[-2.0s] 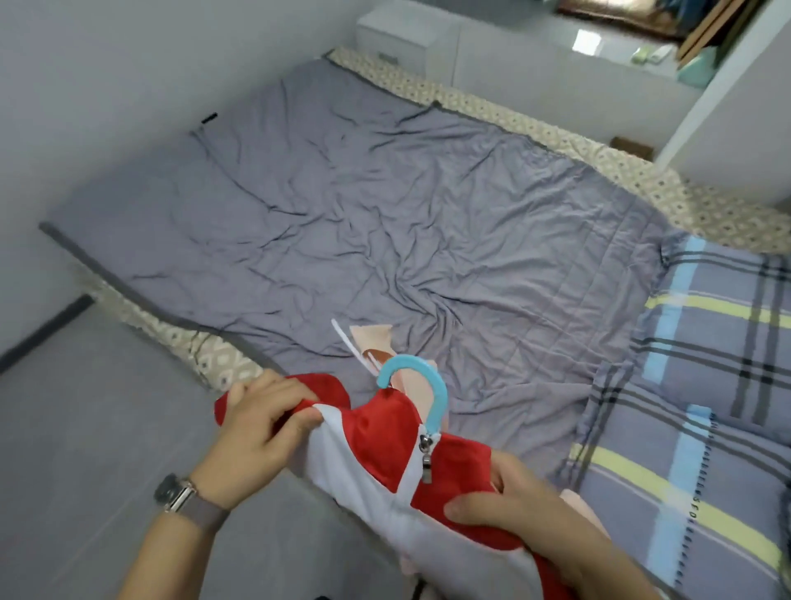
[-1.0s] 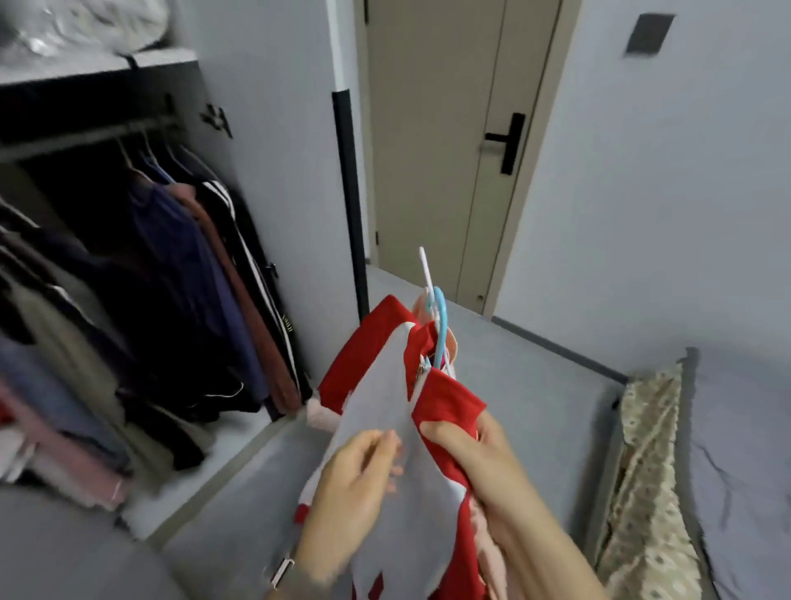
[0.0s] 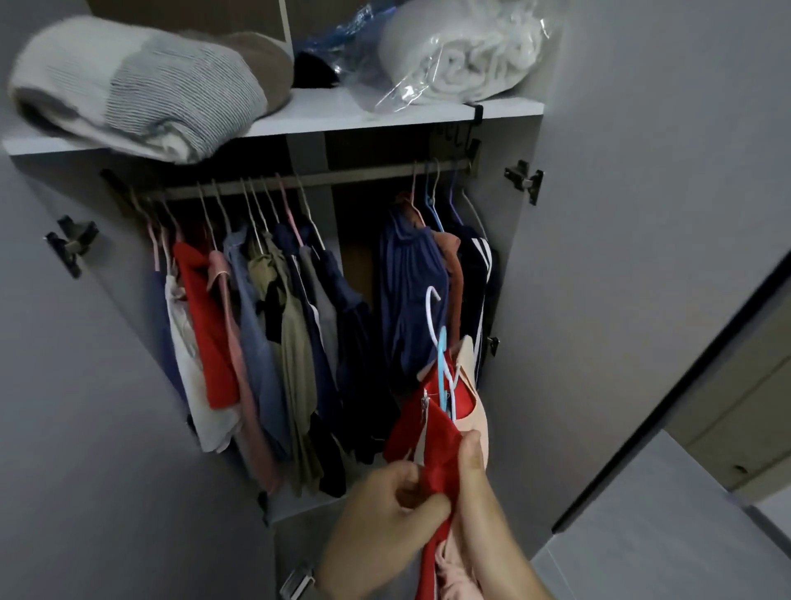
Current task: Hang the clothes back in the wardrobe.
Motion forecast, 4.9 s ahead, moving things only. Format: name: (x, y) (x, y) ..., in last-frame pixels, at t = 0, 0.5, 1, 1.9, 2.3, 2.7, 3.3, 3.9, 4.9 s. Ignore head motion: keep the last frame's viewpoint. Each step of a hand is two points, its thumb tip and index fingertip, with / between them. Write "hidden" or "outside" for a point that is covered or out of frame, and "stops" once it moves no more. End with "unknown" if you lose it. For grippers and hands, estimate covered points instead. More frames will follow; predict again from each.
red and white jacket on blue hanger: (433, 458) (406, 293) (384, 301) (362, 269) (373, 267) (370, 286) (359, 273) (334, 254) (334, 254)
pale pink top on white hanger: (470, 433) (434, 329) (414, 270) (416, 275) (424, 254) (424, 261) (412, 246) (372, 278) (334, 240)
dusty pink collared garment: (241, 384) (241, 384) (241, 384) (241, 384) (241, 384) (241, 384) (241, 384) (241, 384) (216, 376)
left hand: (453, 499)/(451, 497) (418, 304)/(424, 308) (386, 290)/(385, 301) (356, 248)/(359, 244) (350, 207)/(355, 207) (333, 224)/(331, 228) (343, 241)/(341, 242) (262, 319)/(273, 300) (190, 294)/(197, 309)

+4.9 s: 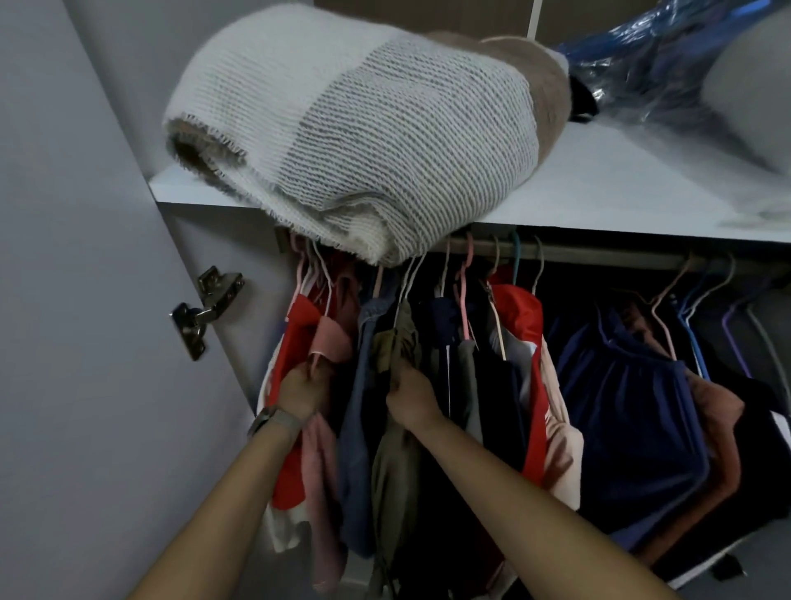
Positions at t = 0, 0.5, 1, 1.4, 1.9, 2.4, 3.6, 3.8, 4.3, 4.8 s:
red and white jacket on blue hanger: (525, 396) (525, 396) (525, 396) (525, 396) (525, 396) (525, 396) (432, 399) (445, 379) (443, 409) (443, 409)
pale pink top on white hanger: (560, 445) (560, 445) (560, 445) (560, 445) (560, 445) (560, 445) (471, 461) (469, 450) (465, 471) (465, 471)
olive green garment: (395, 458) (412, 472) (382, 451) (391, 461) (378, 471) (355, 476) (344, 413) (358, 435) stops
dark garment on pale hanger: (497, 408) (497, 408) (497, 408) (504, 423) (453, 449) (441, 421) stops
dusty pink collared garment: (321, 439) (340, 456) (307, 463) (305, 402) stops
blue denim shirt: (358, 445) (373, 442) (345, 431) (372, 354) stops
left hand: (322, 363)/(324, 380) (397, 360)/(370, 346) (339, 335)/(319, 337) (461, 360)/(436, 353) (390, 384)/(394, 379) (386, 352)/(384, 339) (414, 358)/(392, 351) (408, 379)/(399, 373) (388, 442)/(404, 418) (489, 489)/(499, 463)
right hand: (397, 389)/(385, 370) (426, 375)/(434, 337) (366, 355)/(373, 321) (484, 384)/(501, 336) (427, 391)/(421, 367) (554, 324)/(572, 302) (424, 348)/(426, 366) (470, 373)/(466, 343) (587, 502)/(589, 481) (622, 543)/(624, 511)

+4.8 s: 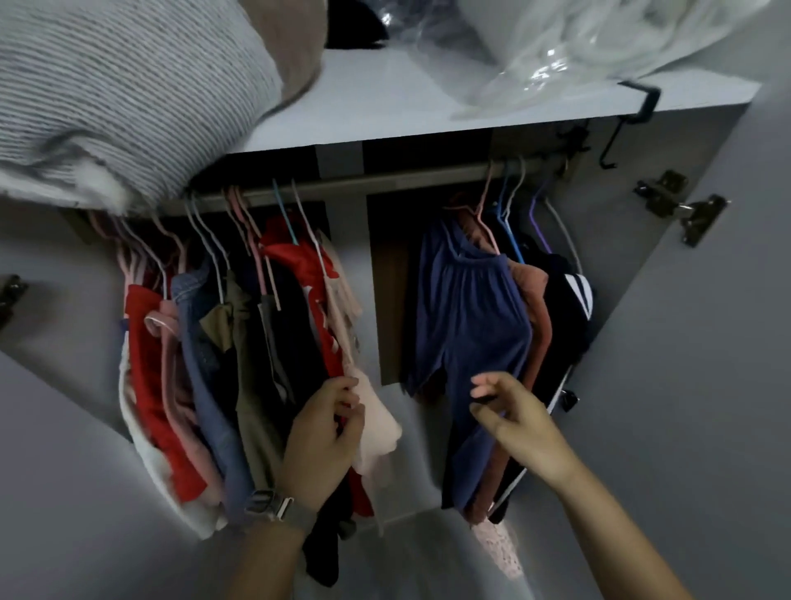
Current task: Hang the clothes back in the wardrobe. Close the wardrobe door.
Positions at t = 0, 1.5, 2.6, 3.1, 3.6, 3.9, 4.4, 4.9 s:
wardrobe door with black handle: (704, 371) outside outside outside stops
plain grey wardrobe door: (68, 495) (68, 495) (68, 495) (68, 495) outside (87, 337) (185, 214) (172, 180)
left hand: (360, 407)/(362, 382) outside (358, 452)/(390, 457) unknown
right hand: (473, 408)/(471, 384) outside (405, 263)/(426, 281) (327, 394)/(358, 410) (306, 434)/(307, 452) (411, 408)/(409, 366) (523, 388)/(537, 329) (487, 354)/(495, 278)

